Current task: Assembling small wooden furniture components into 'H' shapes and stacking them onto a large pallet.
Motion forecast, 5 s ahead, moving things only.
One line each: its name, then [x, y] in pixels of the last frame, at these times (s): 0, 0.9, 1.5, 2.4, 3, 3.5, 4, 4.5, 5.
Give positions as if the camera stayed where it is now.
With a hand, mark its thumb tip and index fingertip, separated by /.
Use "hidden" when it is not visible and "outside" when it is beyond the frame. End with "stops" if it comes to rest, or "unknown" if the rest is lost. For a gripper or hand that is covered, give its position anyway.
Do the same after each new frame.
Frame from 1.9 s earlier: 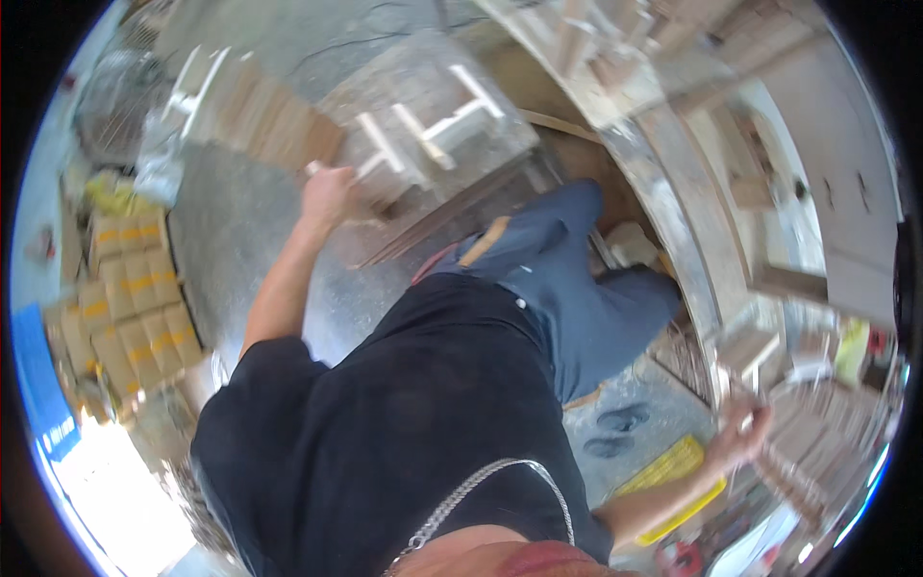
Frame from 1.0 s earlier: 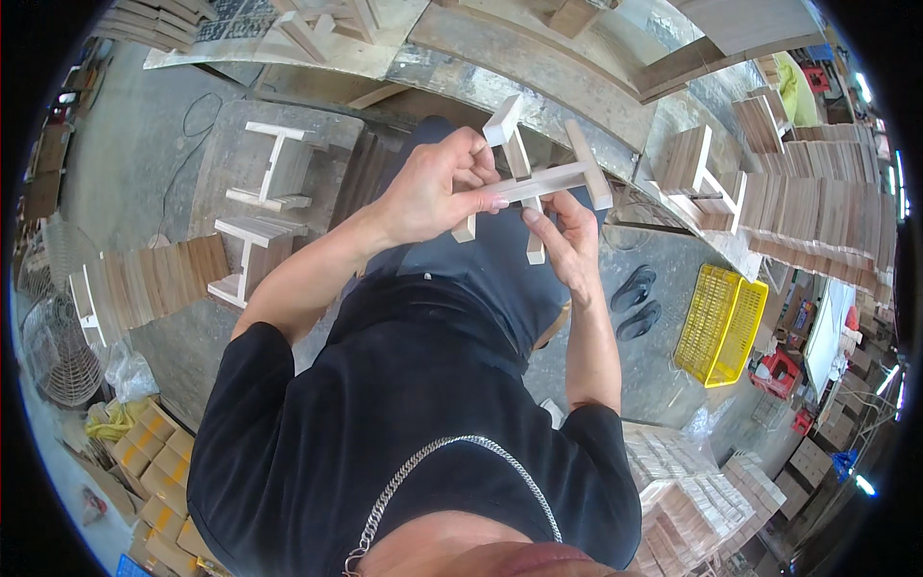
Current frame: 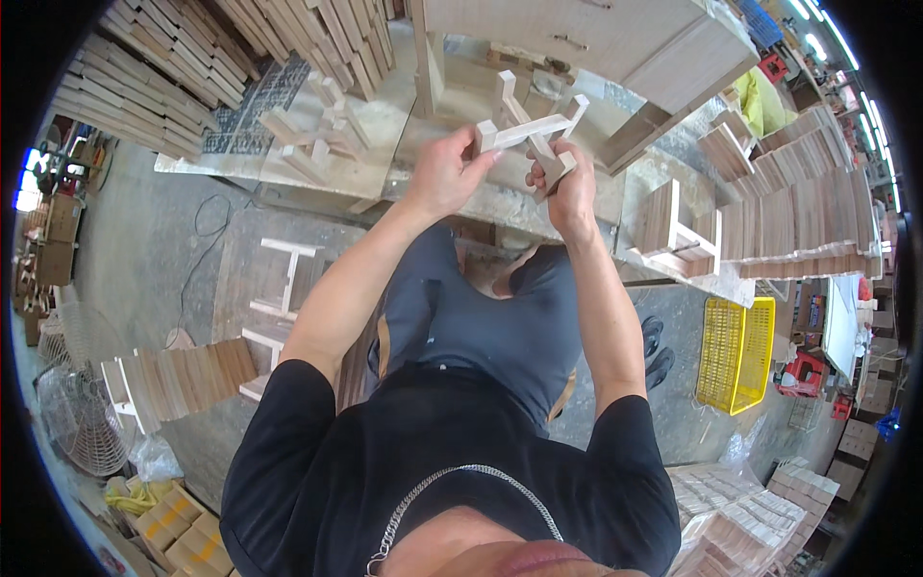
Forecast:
H-shaped wooden piece: [526, 131] [537, 93] [523, 103] [289, 106] [290, 107] [320, 134] stops
H-shaped wooden piece: [531, 133] [548, 103] [534, 111] [289, 102] [288, 103] [316, 131] stops
left hand: [496, 153]/[494, 141] [519, 95]/[510, 89] [508, 114]/[496, 107] [336, 165]/[309, 157] [336, 158]/[310, 156] [350, 167]/[308, 155] [343, 157]/[316, 161] [306, 153]/[271, 147] [330, 144]/[298, 128]
right hand: [560, 142]/[535, 153] [608, 246]/[601, 244] [594, 266]/[594, 250] [351, 76]/[352, 70] [352, 72]/[353, 67] [360, 77]/[382, 104] [371, 109]/[383, 124] [671, 236]/[676, 224] [692, 224]/[688, 222]

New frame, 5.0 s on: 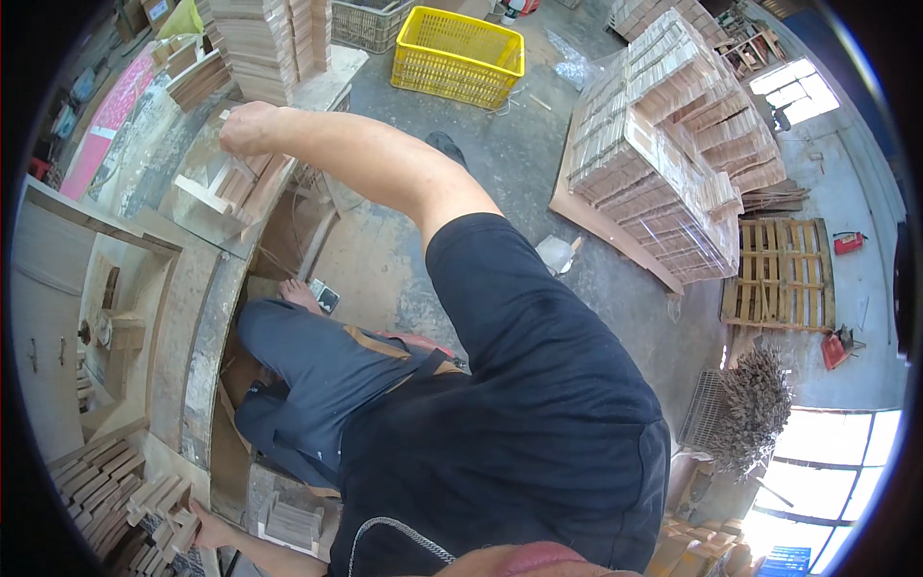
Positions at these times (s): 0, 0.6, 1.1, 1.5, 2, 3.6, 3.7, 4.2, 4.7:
H-shaped wooden piece: outside outside [400, 570] [344, 571] [233, 443] [110, 344] [109, 350] [109, 346] [135, 411]
H-shaped wooden piece: [238, 162] [193, 478] [249, 559] [248, 545] [215, 474] [107, 350] [109, 350] [114, 336] [141, 422]
left hand: [185, 497]/[178, 518] outside [390, 556]/[394, 563] [353, 565]/[342, 572] [257, 447]/[250, 441] [118, 352]/[118, 362] [117, 350]/[116, 358] [116, 352]/[113, 360] [154, 413]/[152, 413]
right hand: [237, 146]/[238, 148] [224, 388]/[205, 383] [250, 491]/[242, 492] [259, 494]/[251, 492] [250, 417]/[242, 410] [116, 269]/[128, 278] [154, 292]/[160, 291] [278, 245]/[278, 245] [234, 290]/[205, 295]

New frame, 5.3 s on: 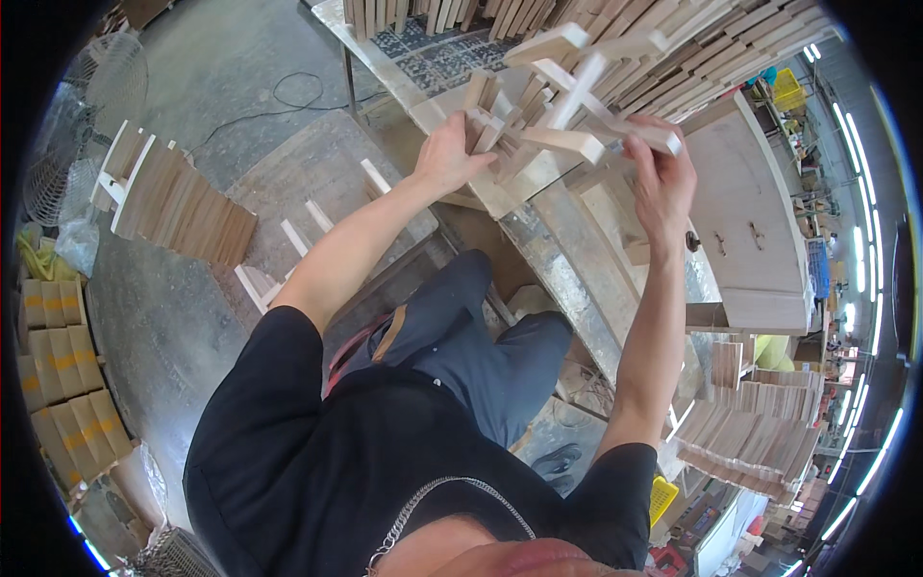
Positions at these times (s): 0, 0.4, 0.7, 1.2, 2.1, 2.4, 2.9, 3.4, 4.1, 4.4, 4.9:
H-shaped wooden piece: [580, 92] [527, 103] [510, 123] [501, 119] stops
H-shaped wooden piece: [575, 95] [523, 98] [506, 118] [502, 114] [502, 125] stops
H-shaped wooden piece: [280, 276] [280, 276] [280, 276] [280, 276] [280, 276] [280, 276] [239, 241] [529, 375] [545, 338] [582, 310] [641, 242]
H-shaped wooden piece: [668, 404] [668, 404] [668, 404] [668, 404] [665, 409] [691, 397] [600, 325] [542, 338] [542, 328] [585, 310] [650, 254]
left hand: [491, 159]/[463, 120] [486, 162]/[463, 126] [491, 179]/[461, 121] [485, 163]/[454, 121] [423, 162]/[392, 115] [280, 269]/[263, 251] [258, 259]/[251, 258] [503, 381]/[523, 361] [533, 341]/[533, 321] [563, 307]/[569, 301] [623, 246]/[616, 234]
right hand: [635, 138]/[638, 126] [570, 111]/[569, 102] [555, 120]/[553, 139] [553, 114]/[549, 127] [666, 430]/[675, 416] [684, 419]/[693, 415] [583, 362]/[597, 354] [533, 373]/[536, 358] [537, 362]/[537, 353] [606, 329]/[577, 330] [679, 275]/[647, 263]

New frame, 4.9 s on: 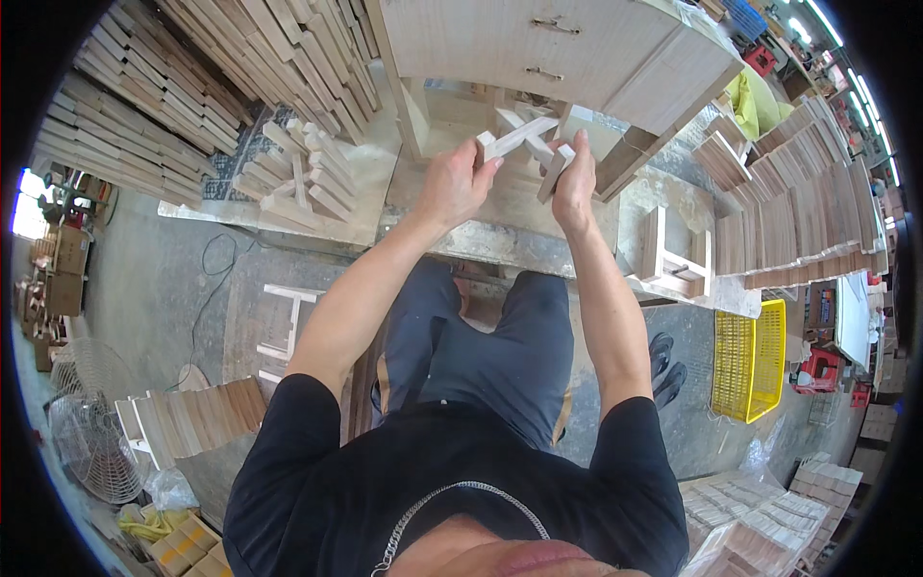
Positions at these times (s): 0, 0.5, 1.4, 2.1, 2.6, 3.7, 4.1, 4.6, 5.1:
H-shaped wooden piece: [516, 138] [528, 121] [530, 126] [339, 184] [273, 128] [308, 140] [301, 152] [312, 155] [314, 154]
H-shaped wooden piece: [534, 141] [545, 137] [536, 145] [294, 222] [232, 153] [274, 154] [262, 170] [277, 170] [284, 167]
left hand: [496, 161]/[484, 156] [513, 129]/[499, 124] [503, 140]/[490, 133] [295, 213]/[320, 219] [335, 202]/[292, 191] [342, 203]/[294, 191] [346, 207]/[298, 192] [359, 216]/[298, 198] [350, 201]/[294, 196]
right hand: [582, 132]/[545, 149] [598, 214]/[585, 213] [608, 338]/[606, 338] [458, 194]/[438, 184] [314, 73]/[306, 61] [340, 94]/[340, 91] [325, 104]/[325, 95] [331, 111]/[336, 103] [333, 112]/[345, 104]

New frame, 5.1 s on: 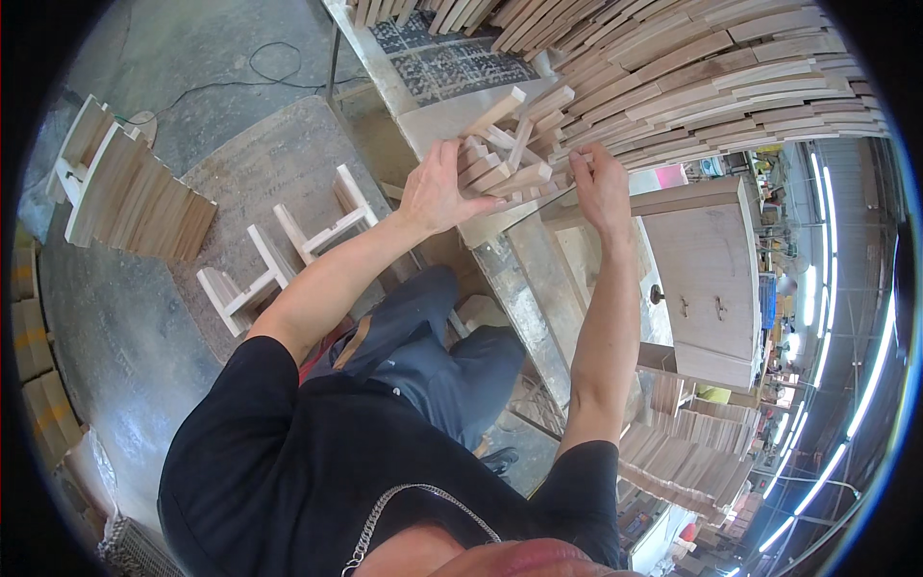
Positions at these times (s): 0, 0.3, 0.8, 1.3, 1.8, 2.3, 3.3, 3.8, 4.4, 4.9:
H-shaped wooden piece: [508, 159] [508, 159] [516, 155] [516, 147] [504, 156] [454, 76] hidden hidden hidden hidden
H-shaped wooden piece: [508, 159] [508, 159] [516, 155] [516, 147] [504, 156] [454, 76] hidden hidden hidden hidden
H-shaped wooden piece: [508, 156] [508, 156] [516, 155] [516, 147] [506, 152] [453, 75] hidden hidden hidden hidden
H-shaped wooden piece: [508, 156] [508, 156] [515, 155] [515, 147] [506, 152] [452, 75] hidden hidden hidden hidden
H-shaped wooden piece: [519, 147] [511, 148] [512, 151] [508, 142] [500, 147] [443, 73] hidden hidden hidden hidden
H-shaped wooden piece: [521, 144] [511, 145] [513, 149] [510, 140] [502, 144] [443, 73] hidden hidden hidden hidden
bundle of nested wooden cross stands: [508, 162] [508, 162] [516, 158] [516, 150] [505, 156] [455, 76] outside hidden outside [783, 22]
left hand: [498, 206]/[460, 142] [494, 205]/[459, 134] [486, 200]/[461, 139] [477, 187]/[456, 133] [467, 198]/[444, 148] [424, 146]/[396, 86] unknown
right hand: [573, 153]/[578, 153] [556, 154]/[564, 158] [506, 199]/[556, 168] [493, 187]/[554, 164] [487, 192]/[545, 168] [638, 167]/[703, 168] [735, 49]/[777, 88] [732, 42]/[775, 81] [733, 42]/[773, 81] [739, 59]/[780, 100]

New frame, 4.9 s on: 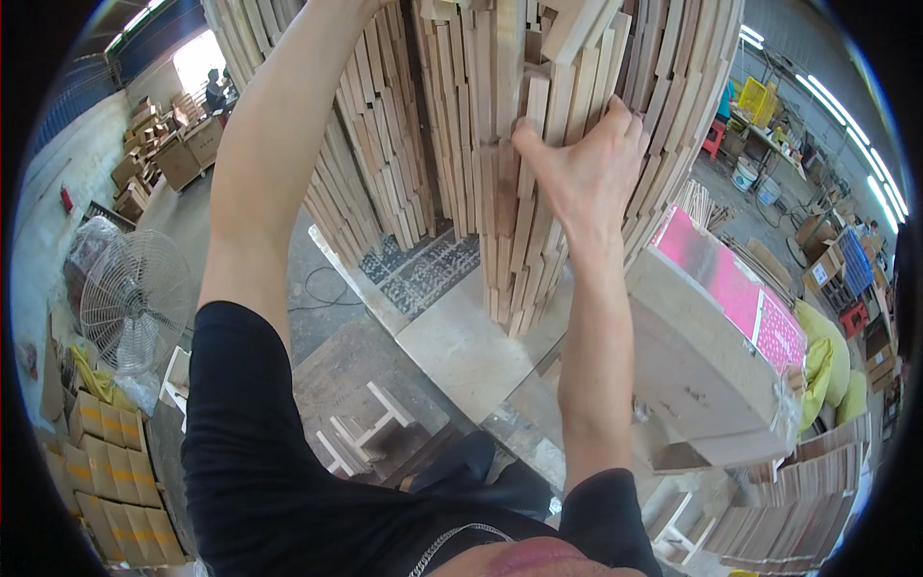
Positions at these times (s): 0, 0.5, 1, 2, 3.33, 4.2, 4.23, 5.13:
H-shaped wooden piece: hidden outside [501, 13] [517, 37] [569, 3] [572, 5] [562, 10] [506, 23]
H-shaped wooden piece: hidden outside [501, 13] [517, 37] [569, 3] [572, 5] [562, 10] [506, 23]
H-shaped wooden piece: hidden outside [501, 13] [517, 37] [569, 3] [572, 5] [562, 10] [506, 23]
H-shaped wooden piece: hidden outside [501, 13] [517, 37] [569, 3] [572, 5] [562, 10] [506, 23]
H-shaped wooden piece: hidden outside [501, 13] [517, 37] [569, 3] [572, 5] [562, 10] [506, 23]
H-shaped wooden piece: hidden outside [501, 13] [517, 37] [569, 3] [572, 5] [562, 10] [506, 23]
bundle of nested wooden cross stands: [534, 22] outside [501, 13] [517, 37] [569, 3] [572, 5] [562, 10] [506, 23]
left hand: outside outside outside outside outside outside outside outside/[479, 13]
right hand: [532, 125]/[617, 103] [504, 142]/[592, 104] [509, 151]/[593, 108] [507, 152]/[592, 113] [524, 156]/[602, 116] [536, 162]/[609, 122] [531, 160]/[605, 120] [513, 153]/[595, 111]

